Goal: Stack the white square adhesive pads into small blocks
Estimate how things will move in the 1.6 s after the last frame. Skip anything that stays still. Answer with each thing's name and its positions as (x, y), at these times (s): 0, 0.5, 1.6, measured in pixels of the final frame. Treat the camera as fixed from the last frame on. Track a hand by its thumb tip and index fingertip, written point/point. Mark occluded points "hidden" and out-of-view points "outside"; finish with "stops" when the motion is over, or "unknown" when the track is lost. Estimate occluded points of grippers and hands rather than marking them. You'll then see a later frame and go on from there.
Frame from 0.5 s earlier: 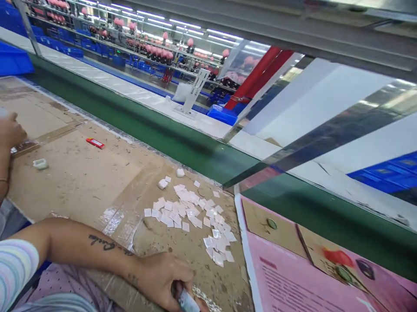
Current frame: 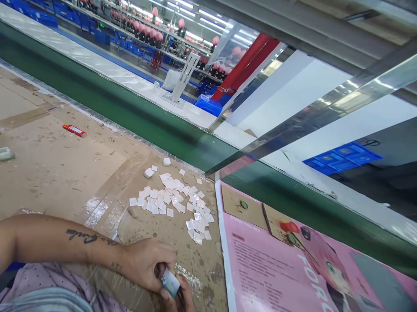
left hand: outside/(165, 276) (178, 311)/(166, 278) (179, 280)/(163, 274)

